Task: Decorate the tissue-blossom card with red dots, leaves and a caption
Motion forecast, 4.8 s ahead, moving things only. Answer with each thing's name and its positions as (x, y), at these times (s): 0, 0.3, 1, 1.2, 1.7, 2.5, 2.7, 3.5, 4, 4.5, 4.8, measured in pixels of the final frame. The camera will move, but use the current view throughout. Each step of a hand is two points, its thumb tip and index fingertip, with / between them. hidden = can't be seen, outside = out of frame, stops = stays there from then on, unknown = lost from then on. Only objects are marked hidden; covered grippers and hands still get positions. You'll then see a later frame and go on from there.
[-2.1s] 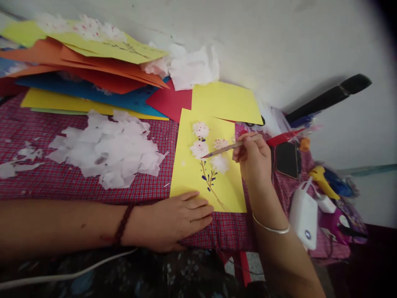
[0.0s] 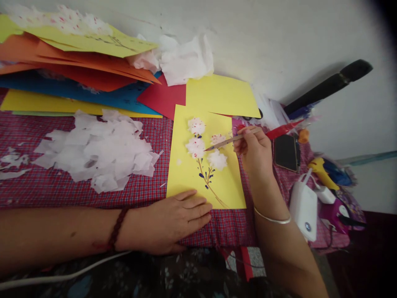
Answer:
thin wooden paintbrush: (231, 140) (230, 140) (270, 131) (266, 130) (242, 138) (230, 140) (226, 138) (227, 138) (239, 136) (277, 126) (274, 130)
left hand: (193, 251)/(212, 219) (192, 253)/(212, 219) (178, 233)/(213, 219) (177, 234)/(212, 220) (193, 252)/(212, 218) stops
right hand: (243, 128)/(240, 134) (242, 127)/(238, 134) (281, 126)/(276, 128) (275, 128)/(271, 128) (259, 124)/(254, 130) (243, 126)/(238, 133) (238, 127)/(233, 133) (241, 128)/(235, 134) (250, 126)/(245, 131) (289, 121)/(282, 123) (286, 128)/(282, 129)

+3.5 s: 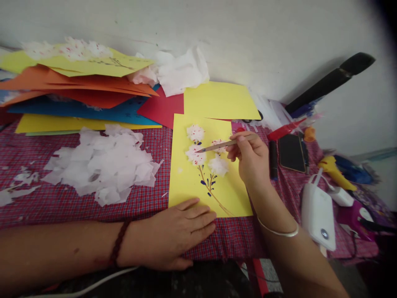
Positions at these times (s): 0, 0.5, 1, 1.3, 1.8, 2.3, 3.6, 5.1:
thin wooden paintbrush: (226, 144) (238, 140) (277, 128) (275, 131) (265, 130) (246, 138) (220, 144) (267, 133)
right hand: (239, 133)/(234, 139) (248, 130)/(243, 135) (289, 121)/(282, 124) (288, 128)/(283, 129) (272, 130)/(268, 129) (263, 126)/(260, 133) (228, 140)/(223, 141) (277, 127)/(272, 130)

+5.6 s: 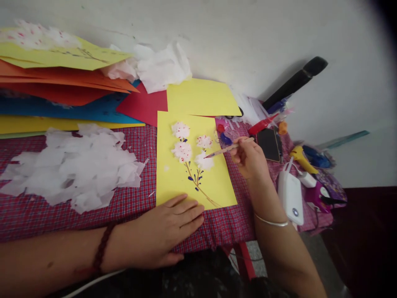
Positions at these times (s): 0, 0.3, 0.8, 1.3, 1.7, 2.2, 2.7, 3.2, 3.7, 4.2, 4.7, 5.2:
thin wooden paintbrush: (230, 148) (229, 151) (228, 152) (233, 149) (231, 147) (235, 149) (233, 149) (246, 135) (238, 134) (240, 134) (238, 150) (234, 149)
right hand: (238, 138)/(235, 144) (237, 140)/(236, 145) (234, 144)/(232, 147) (240, 141)/(239, 145) (238, 140)/(236, 144) (242, 141)/(241, 145) (239, 142)/(238, 146) (256, 135)/(254, 134) (242, 132)/(237, 132) (246, 134)/(241, 133) (252, 137)/(246, 145) (245, 137)/(240, 145)

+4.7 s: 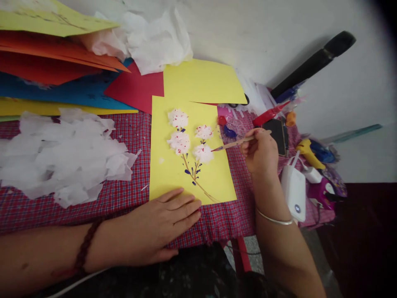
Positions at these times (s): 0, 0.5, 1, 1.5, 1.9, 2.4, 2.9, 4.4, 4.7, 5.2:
thin wooden paintbrush: (241, 142) (236, 141) (239, 143) (233, 145) (235, 143) (240, 145) (252, 127) (240, 148) (238, 145) (244, 144)
right hand: (258, 127)/(251, 136) (250, 128)/(244, 136) (250, 128)/(244, 138) (247, 129)/(241, 138) (251, 130)/(241, 139) (255, 130)/(247, 140) (264, 127)/(259, 124) (253, 131)/(246, 141) (252, 130)/(245, 139) (261, 128)/(254, 138)

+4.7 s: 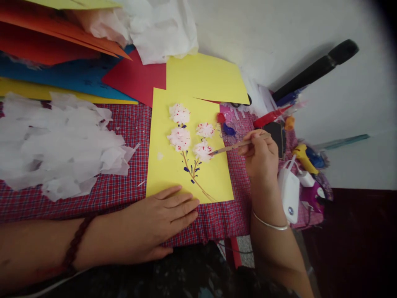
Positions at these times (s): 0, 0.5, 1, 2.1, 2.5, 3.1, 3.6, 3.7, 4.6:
thin wooden paintbrush: (240, 145) (245, 145) (231, 143) (246, 138) (236, 135) (243, 156) (272, 145) hidden hidden
yellow card with tissue blossoms: (189, 147) (189, 147) (189, 147) (189, 147) (192, 147) (192, 130) (205, 3) (194, 32) (182, 78)
left hand: (178, 250)/(200, 216) (178, 250)/(200, 216) (178, 251)/(201, 216) (178, 252)/(200, 219) (186, 228)/(204, 207) (175, 135)/(177, 137) (102, 40)/outside (96, 29)/outside (143, 123)/(144, 103)
right hand: (255, 131)/(248, 139) (265, 130)/(256, 139) (247, 130)/(242, 140) (268, 127)/(259, 133) (251, 129)/(249, 133) (251, 155)/(256, 162) (281, 137)/(275, 147) (278, 119)/(265, 126) (227, 138)/(227, 138)

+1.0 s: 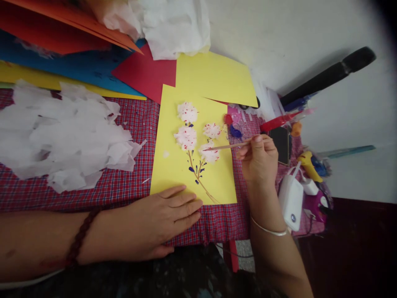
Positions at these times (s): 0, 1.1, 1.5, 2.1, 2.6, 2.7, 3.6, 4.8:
thin wooden paintbrush: (238, 145) (253, 141) (243, 138) (249, 159) (281, 150) hidden hidden (275, 149)
yellow card with tissue blossoms: (194, 147) (194, 147) (197, 146) (197, 129) outside (209, 29) (192, 75) (211, 103)
left hand: (179, 251)/(203, 218) (179, 252)/(202, 220) (188, 228)/(207, 208) (183, 134)/(184, 136) (126, 28)/outside (122, 16)/outside (154, 120)/(155, 99) (176, 128)/(174, 122)
right hand: (256, 133)/(250, 143) (278, 132)/(268, 137) (259, 132)/(258, 136) (257, 159)/(262, 166) (292, 143)/(285, 152) (291, 124)/(277, 131) (236, 141)/(235, 140) (304, 152)/(285, 148)

